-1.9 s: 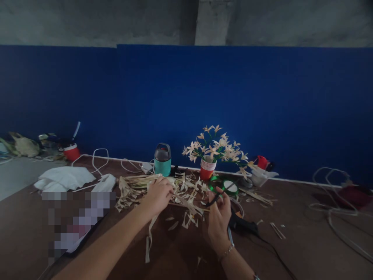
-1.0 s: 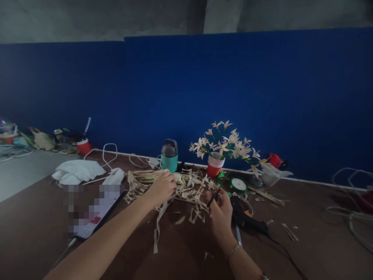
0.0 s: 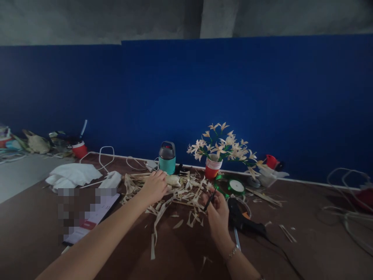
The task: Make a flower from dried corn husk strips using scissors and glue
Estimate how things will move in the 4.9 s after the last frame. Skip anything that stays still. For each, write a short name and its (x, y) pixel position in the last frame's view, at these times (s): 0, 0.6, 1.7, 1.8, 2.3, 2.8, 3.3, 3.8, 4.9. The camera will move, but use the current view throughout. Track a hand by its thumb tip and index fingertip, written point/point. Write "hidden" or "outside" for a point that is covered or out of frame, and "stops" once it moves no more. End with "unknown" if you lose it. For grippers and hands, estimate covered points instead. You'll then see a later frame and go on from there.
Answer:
black-handled scissors: (210, 200) (210, 199) (204, 201) (203, 202) (187, 222) (187, 220) (190, 213) (193, 206) (178, 217)
pale corn husk piece: hidden hidden (155, 186) (156, 186) (170, 194) (170, 195) (180, 204) (178, 201) (171, 194)
left hand: (169, 187)/(164, 190) (174, 190)/(172, 193) (157, 187)/(155, 191) (158, 188)/(157, 191) (171, 195)/(172, 196) (171, 194)/(171, 198) (178, 207)/(179, 202) (181, 205)/(180, 210) (171, 199)/(170, 203)

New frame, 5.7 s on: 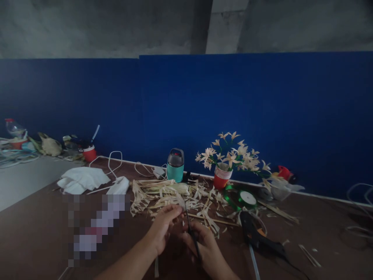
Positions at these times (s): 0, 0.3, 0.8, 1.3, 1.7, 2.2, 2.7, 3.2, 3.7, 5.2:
left hand: (183, 209)/(180, 213) (182, 209)/(180, 213) (181, 210)/(179, 213) (183, 212)/(179, 215) (183, 211)/(179, 216) (181, 211)/(177, 214) (179, 209)/(177, 210) (175, 201)/(175, 204) (179, 206)/(177, 209) (178, 208)/(176, 213)
right hand: (182, 234)/(183, 233) (182, 234)/(183, 233) (183, 233)/(184, 234) (183, 234)/(184, 233) (183, 233)/(184, 233) (184, 234)/(185, 234) (184, 233)/(186, 234) (184, 236)/(186, 236) (185, 238)/(187, 237) (185, 242)/(187, 240)

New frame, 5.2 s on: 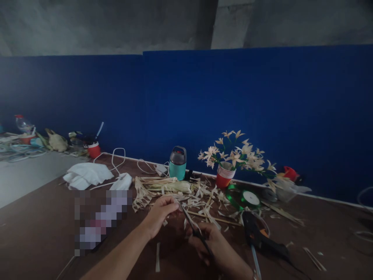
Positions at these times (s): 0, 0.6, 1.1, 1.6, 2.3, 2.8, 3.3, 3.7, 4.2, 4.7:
black-handled scissors: (194, 228) (194, 227) (193, 227) (194, 229) (195, 230) (194, 229) (196, 222) (207, 204) (210, 210) (207, 211)
pale corn husk piece: (179, 205) (179, 204) (179, 206) (180, 209) (182, 211) (181, 212) (176, 205) (188, 224) hidden hidden
left hand: (180, 206)/(177, 211) (180, 207)/(178, 212) (180, 207)/(178, 212) (182, 209)/(178, 214) (183, 211)/(179, 214) (182, 211)/(178, 214) (177, 207)/(176, 209) (185, 226)/(188, 226) (180, 220)/(183, 220) (186, 223)/(183, 225)
right hand: (186, 239)/(188, 237) (186, 240)/(187, 238) (187, 241)/(188, 237) (186, 240)/(188, 237) (185, 240)/(188, 237) (184, 238)/(187, 237) (185, 224)/(186, 225) (201, 204)/(200, 197) (208, 209)/(204, 199) (204, 210)/(201, 200)

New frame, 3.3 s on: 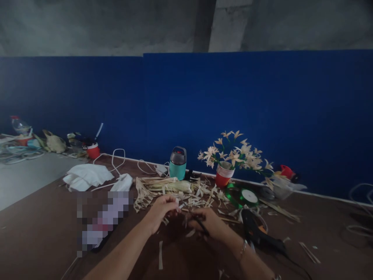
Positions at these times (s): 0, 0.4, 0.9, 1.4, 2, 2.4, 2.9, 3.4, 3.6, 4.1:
black-handled scissors: (197, 220) (207, 203) (210, 209) (207, 210) (209, 209) (205, 211) (204, 214) (210, 207) (214, 204) (216, 202)
pale corn husk piece: (177, 205) (189, 223) hidden hidden hidden hidden hidden hidden hidden hidden
left hand: (178, 206)/(177, 208) (186, 224)/(189, 224) (181, 219)/(184, 219) (187, 222)/(184, 224) (185, 232)/(189, 234) (196, 217)/(191, 223) (194, 218)/(190, 224) (173, 204)/(174, 211) (159, 199)/(161, 201) (169, 191)/(172, 194)
right hand: (187, 222)/(187, 224) (201, 203)/(201, 196) (208, 208)/(204, 198) (205, 209)/(201, 199) (205, 208)/(202, 199) (197, 219)/(194, 205) (194, 218)/(194, 205) (204, 207)/(202, 199) (210, 202)/(207, 194) (210, 200)/(209, 192)

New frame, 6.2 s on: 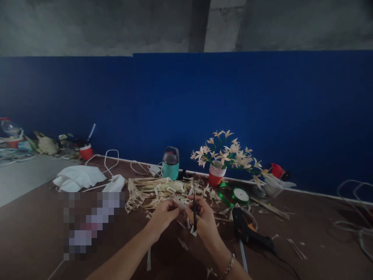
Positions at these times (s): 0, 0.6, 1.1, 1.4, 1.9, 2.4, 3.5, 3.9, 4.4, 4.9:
black-handled scissors: (195, 208) (186, 217) (182, 215) stops
pale corn husk piece: (181, 205) (174, 197) (174, 197) (174, 197) (174, 197) (173, 198) (171, 200) (171, 200) (172, 196) (169, 190)
left hand: (185, 208)/(183, 211) (173, 197)/(172, 199) (173, 197)/(171, 198) (174, 197)/(172, 197) (174, 197)/(171, 197) (174, 197)/(171, 197) (172, 201)/(170, 202) (173, 201)/(169, 203) (173, 200)/(171, 203) (170, 194)/(170, 197)
right hand: (184, 208)/(189, 199) (176, 217)/(177, 213) (174, 220)/(175, 220) (174, 219)/(175, 219) (174, 219)/(176, 219) (176, 218)/(176, 220) (178, 224)/(180, 224) (179, 224)/(181, 225) (180, 222)/(182, 222) (179, 225)/(182, 224)

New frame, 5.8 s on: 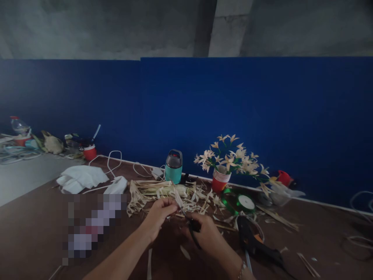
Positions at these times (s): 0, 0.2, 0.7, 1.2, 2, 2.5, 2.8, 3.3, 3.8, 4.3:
pale corn husk piece: (178, 201) (178, 200) (179, 201) (178, 200) (178, 201) (177, 200) (178, 202) (179, 203) (178, 203) (170, 198)
left hand: (179, 208)/(177, 210) (178, 207)/(178, 209) (179, 206)/(177, 208) (179, 204)/(177, 208) (179, 205)/(177, 209) (176, 201)/(176, 204) (178, 202)/(176, 206) (179, 203)/(176, 207) (180, 204)/(177, 208) (170, 196)/(167, 198)

